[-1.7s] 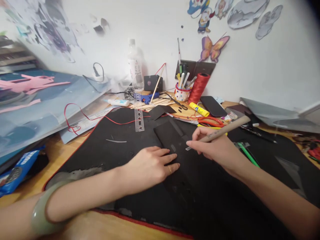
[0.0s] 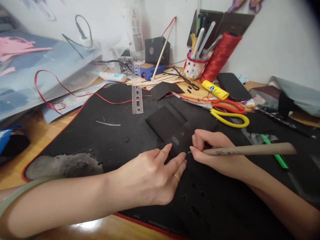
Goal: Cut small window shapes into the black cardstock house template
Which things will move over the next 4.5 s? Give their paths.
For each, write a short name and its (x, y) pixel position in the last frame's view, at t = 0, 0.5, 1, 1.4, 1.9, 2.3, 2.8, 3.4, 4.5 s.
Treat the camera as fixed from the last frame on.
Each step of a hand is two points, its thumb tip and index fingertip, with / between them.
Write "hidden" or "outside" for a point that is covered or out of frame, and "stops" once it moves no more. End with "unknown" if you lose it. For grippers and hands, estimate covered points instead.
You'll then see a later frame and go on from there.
craft knife with beige handle: (236, 151) (235, 145) (236, 148) (238, 150) (238, 153) (239, 151) (238, 143) hidden (233, 139)
black cardstock house template: (202, 183) (203, 182) (204, 181) (200, 178) (200, 178) (200, 178) (203, 179) (224, 207) (166, 149)
left hand: (177, 175)/(187, 164) (176, 175)/(188, 164) (176, 176)/(187, 164) (175, 176)/(188, 164) (175, 178)/(188, 164) (175, 178)/(189, 164) (176, 176)/(187, 164) outside (177, 162)/(174, 162)
right hand: (194, 149)/(206, 151) (194, 146)/(208, 149) (193, 144)/(207, 151) (195, 145)/(207, 150) (195, 147)/(208, 151) (195, 146)/(207, 151) (196, 143)/(211, 147) (293, 105)/outside (194, 138)/(207, 143)

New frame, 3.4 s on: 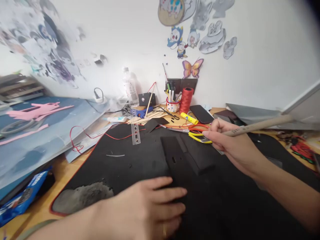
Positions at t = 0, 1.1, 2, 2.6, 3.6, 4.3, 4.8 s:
craft knife with beige handle: (245, 129) (198, 151) (199, 154) (200, 152) (198, 155) (200, 158) (200, 158)
black cardstock house template: (193, 193) (159, 167) (158, 164) (158, 161) (172, 193) (172, 191) (171, 189)
left hand: (175, 227)/(180, 222) (167, 175)/(166, 176) (168, 173)/(168, 174) (168, 174)/(167, 175) (166, 168)/(173, 167) (165, 166)/(171, 169) (162, 165)/(172, 168)
right hand: (203, 131)/(217, 137) (177, 156)/(186, 157) (179, 157)/(185, 156) (181, 158)/(186, 157) (178, 160)/(185, 163) (180, 161)/(185, 162) (180, 163)/(186, 162)

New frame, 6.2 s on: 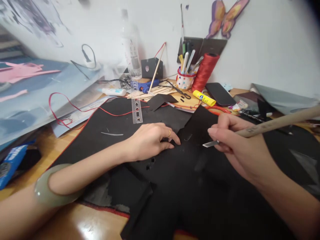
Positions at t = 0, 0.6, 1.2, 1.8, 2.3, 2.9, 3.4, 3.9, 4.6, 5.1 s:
craft knife with beige handle: (260, 129) (231, 124) (207, 131) (203, 128) (207, 129) (207, 127) (206, 128) (206, 131) (209, 119) (209, 128)
black cardstock house template: (173, 177) (153, 161) (153, 148) stops
left hand: (174, 144)/(180, 143) (167, 135)/(167, 139) (176, 171)/(175, 162) (175, 170)/(174, 162) (174, 171)/(176, 166) (171, 171)/(174, 165) (175, 170)/(175, 167) (172, 170)/(174, 165) (175, 170)/(177, 163) (176, 172)/(175, 163)
right hand: (207, 128)/(228, 139) (189, 132)/(206, 137) (177, 138)/(189, 140) (175, 137)/(185, 137) (180, 139)/(187, 138) (177, 137)/(187, 138) (177, 138)/(187, 138) (180, 139)/(187, 138) (180, 133)/(191, 132) (180, 136)/(189, 137)

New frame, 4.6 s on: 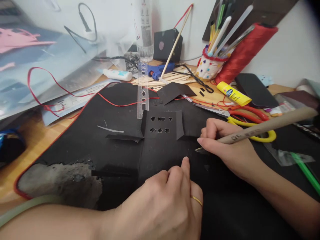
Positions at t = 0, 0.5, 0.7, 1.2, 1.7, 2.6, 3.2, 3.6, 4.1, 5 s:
craft knife with beige handle: (254, 131) (252, 145) (252, 145) (247, 148) (248, 150) (255, 139) hidden (284, 192) (284, 197) (279, 194)
black cardstock house template: (159, 156) (159, 156) (158, 157) (158, 156) (158, 156) (159, 156) (185, 170) (188, 164) (182, 160) (182, 161)
left hand: (190, 198)/(190, 182) (189, 196)/(187, 181) (190, 196)/(187, 181) (184, 193)/(186, 188) (181, 192)/(185, 186) (188, 191)/(186, 184) (193, 232)/(188, 209) outside/(195, 213) (193, 227)/(191, 213) (196, 235)/(190, 216)
right hand: (199, 140)/(217, 144) (197, 144)/(214, 151) (197, 145)/(212, 151) (198, 145)/(211, 153) (200, 148)/(213, 153) (200, 142)/(216, 147) (245, 153)/(284, 174) (213, 182)/(234, 196) (209, 181)/(231, 195) (209, 180)/(230, 196)

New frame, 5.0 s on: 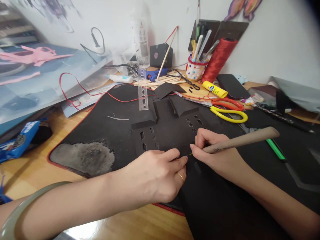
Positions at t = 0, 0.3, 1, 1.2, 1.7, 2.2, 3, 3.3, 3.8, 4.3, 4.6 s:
craft knife with beige handle: (234, 142) (232, 143) (237, 145) (237, 144) (237, 139) (234, 140) (235, 143) (235, 145) (245, 135) (257, 133) (254, 126)
left hand: (183, 174)/(181, 171) (183, 176)/(180, 173) (183, 175)/(181, 171) (183, 176)/(181, 170) (183, 176)/(182, 170) (184, 176)/(184, 170) (183, 178)/(182, 172) (182, 179)/(182, 172) (180, 197)/(189, 177) (186, 195)/(191, 177) (186, 185)/(196, 170)
right hand: (194, 146)/(206, 151) (193, 148)/(204, 151) (197, 148)/(208, 151) (198, 149)/(209, 151) (196, 145)/(208, 150) (195, 146)/(206, 150) (197, 148)/(209, 151) (198, 148)/(209, 152) (197, 135)/(210, 144) (203, 136)/(214, 139) (204, 131)/(213, 134)

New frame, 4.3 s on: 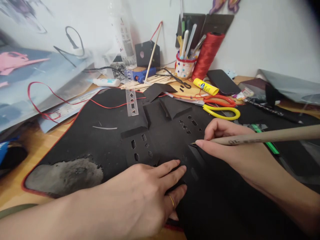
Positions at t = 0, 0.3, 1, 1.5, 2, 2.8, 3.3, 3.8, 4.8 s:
craft knife with beige handle: (253, 138) (248, 129) (224, 132) (222, 136) (221, 134) hidden hidden hidden hidden
black cardstock house template: (167, 139) (162, 138) (158, 141) (158, 142) (158, 142) (160, 142) hidden hidden hidden
left hand: (183, 211)/(188, 186) (183, 197)/(192, 177) (187, 182)/(196, 166) (186, 180)/(194, 165) (185, 178)/(193, 164) (175, 169)/(185, 153) unknown
right hand: (197, 141)/(209, 143) (197, 135)/(207, 138) (186, 137)/(198, 141) (187, 139)/(197, 141) (188, 138)/(198, 140) (233, 100)/(243, 105) outside/(306, 58) unknown

